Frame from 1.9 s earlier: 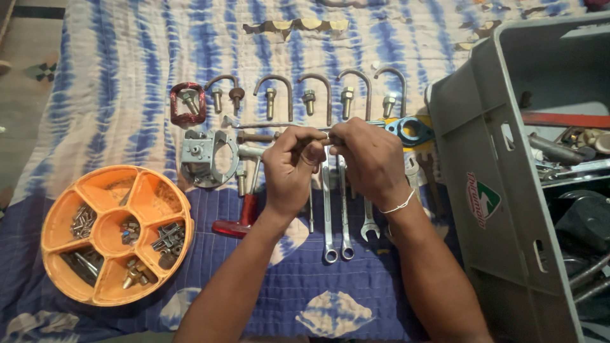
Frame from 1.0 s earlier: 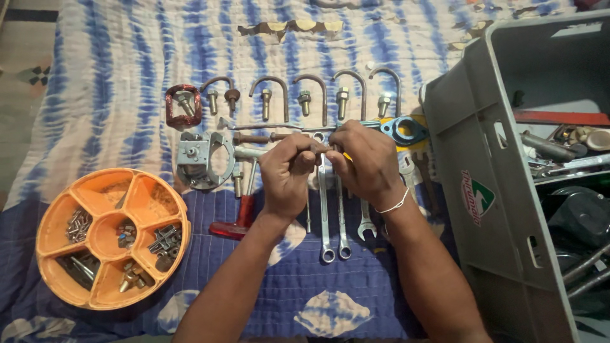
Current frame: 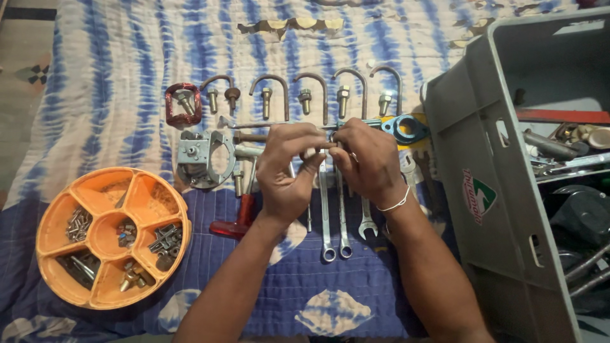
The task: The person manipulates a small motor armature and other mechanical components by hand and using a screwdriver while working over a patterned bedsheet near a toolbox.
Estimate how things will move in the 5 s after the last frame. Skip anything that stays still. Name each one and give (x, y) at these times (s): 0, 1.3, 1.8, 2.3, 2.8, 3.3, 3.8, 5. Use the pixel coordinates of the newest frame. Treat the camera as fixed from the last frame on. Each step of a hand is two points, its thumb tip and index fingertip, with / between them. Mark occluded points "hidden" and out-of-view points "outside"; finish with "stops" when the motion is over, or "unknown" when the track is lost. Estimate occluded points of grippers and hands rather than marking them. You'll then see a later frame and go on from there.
left hand: (327, 152)/(322, 141) (321, 144)/(321, 139) (330, 155)/(323, 138) (321, 150)/(328, 140) stops
right hand: (325, 147)/(337, 137) (323, 149)/(333, 137) (333, 144)/(340, 145) (335, 139)/(342, 154) (332, 139)/(337, 149) (331, 145)/(333, 133) (328, 148)/(336, 139) (330, 138)/(331, 145)

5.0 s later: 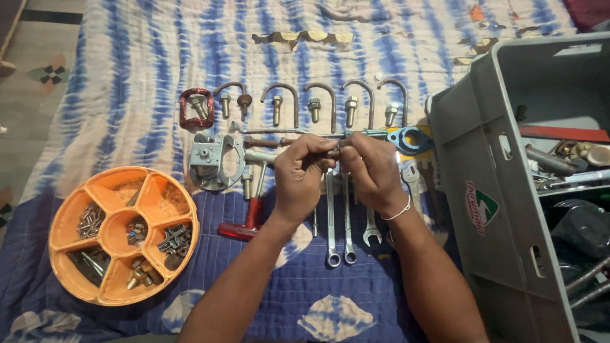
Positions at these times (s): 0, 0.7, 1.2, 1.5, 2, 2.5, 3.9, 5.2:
left hand: (328, 152)/(332, 148) (327, 151)/(329, 142) (328, 153)/(329, 144) (331, 154)/(333, 147) (332, 153)/(328, 146) (327, 152)/(327, 143) (335, 146)/(327, 146) (322, 138)/(318, 153)
right hand: (341, 145)/(341, 152) (335, 150)/(342, 149) (338, 156)/(342, 141) (340, 150)/(341, 141) (335, 150)/(340, 142) (335, 153)/(341, 145) (334, 143)/(339, 163) (329, 150)/(333, 143)

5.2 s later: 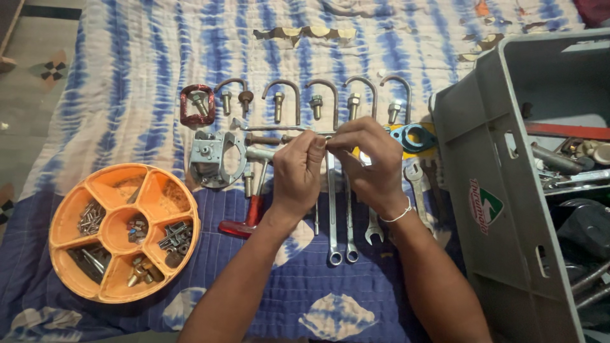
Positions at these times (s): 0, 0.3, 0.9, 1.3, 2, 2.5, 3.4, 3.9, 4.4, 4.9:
left hand: (323, 135)/(319, 150) (329, 137)/(323, 138) (316, 148)/(325, 145) (313, 138)/(312, 133) (318, 139)/(315, 135) (321, 144)/(319, 139) (323, 144)/(326, 143) (326, 146)/(328, 144) (327, 147)/(329, 146) (326, 144)/(326, 141)

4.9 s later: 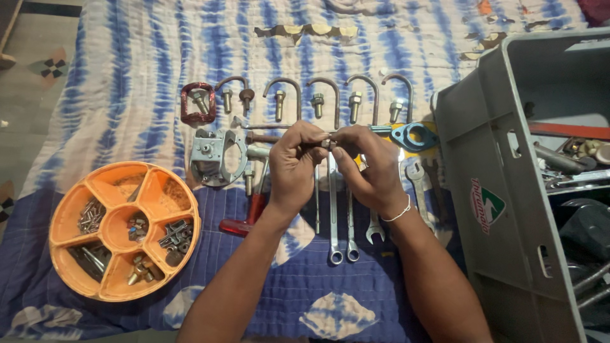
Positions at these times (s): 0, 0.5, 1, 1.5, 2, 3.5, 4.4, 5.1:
steel bolt with nut: (327, 144) (325, 142) (323, 142) (330, 146) (328, 146) (282, 185) stops
left hand: (325, 143)/(325, 140) (325, 145)/(321, 140) (322, 142)/(321, 137) (331, 150)/(329, 145) (325, 147)/(324, 144) (257, 227)/(246, 200) (313, 233)/(326, 216) (565, 241)/(597, 229)
right hand: (338, 148)/(338, 138) (328, 150)/(334, 138) (328, 153)/(334, 138) (335, 141)/(342, 149) (324, 155)/(336, 156) (363, 119)/(360, 124) (395, 176)/(409, 173) outside

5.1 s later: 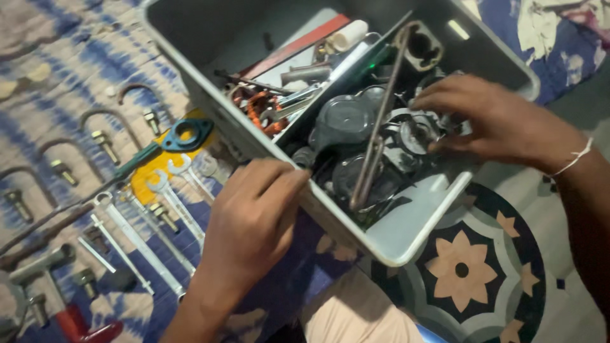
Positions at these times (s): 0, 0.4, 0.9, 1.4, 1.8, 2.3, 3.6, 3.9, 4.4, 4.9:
long rusty metal rod: (382, 112) (413, 93) (401, 96) (400, 100) (398, 97) (385, 90) (386, 85) (382, 81) (357, 79) (370, 79)
silver metal motor housing frame: (412, 135) (432, 139) (424, 143) (450, 125) (511, 99) (512, 100) (433, 136) stops
green-handled screwdriver: (362, 72) (362, 72) (362, 72) (362, 72) (362, 72) hidden hidden (376, 69) (384, 73) (506, 52)
left hand: (297, 196)/(303, 176) (405, 158)/(394, 124) (392, 159)/(378, 146) (385, 177)/(375, 152) (377, 168)/(376, 134) (363, 134)/(363, 109) (371, 123)/(361, 94) (377, 105)/(368, 73) (321, 58)/(355, 82) (355, 95)/(350, 91)
right hand: (440, 144)/(420, 105) (450, 171)/(411, 124) (429, 174)/(410, 134) (452, 147)/(438, 118) (553, 101)/(536, 60) (570, 94)/(557, 59) (442, 82)/(437, 79) (423, 51)/(403, 42) (415, 49)/(428, 34) (538, 48)/(557, 24)

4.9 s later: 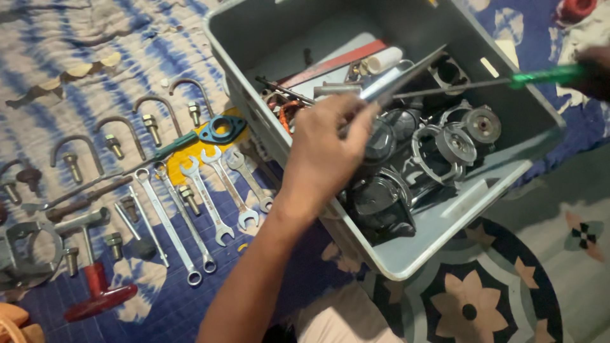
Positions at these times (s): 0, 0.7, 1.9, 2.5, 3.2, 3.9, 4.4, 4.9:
long rusty metal rod: (383, 97) (373, 131) (358, 149) stops
green-handled screwdriver: (510, 82) (328, 114) (91, 223) (95, 220) (101, 216) stops
black snail horn: (376, 141) (376, 141) (376, 141) (376, 141) (357, 138) (376, 145) (360, 90) (324, 131)
left hand: (369, 111)/(365, 107) (352, 177)/(348, 166) (118, 221)/(98, 234) (91, 203)/(83, 210) (279, 129)/(285, 108) (254, 134)/(268, 117) (327, 140)/(298, 100) (350, 158)/(301, 100)
right hand: (540, 80)/(558, 60) (391, 129)/(386, 169) (229, 271)/(229, 255) (241, 232)/(239, 227) (356, 126)/(353, 105) (382, 135)/(375, 122) (377, 28)/(374, 57) (329, 85)/(335, 88)

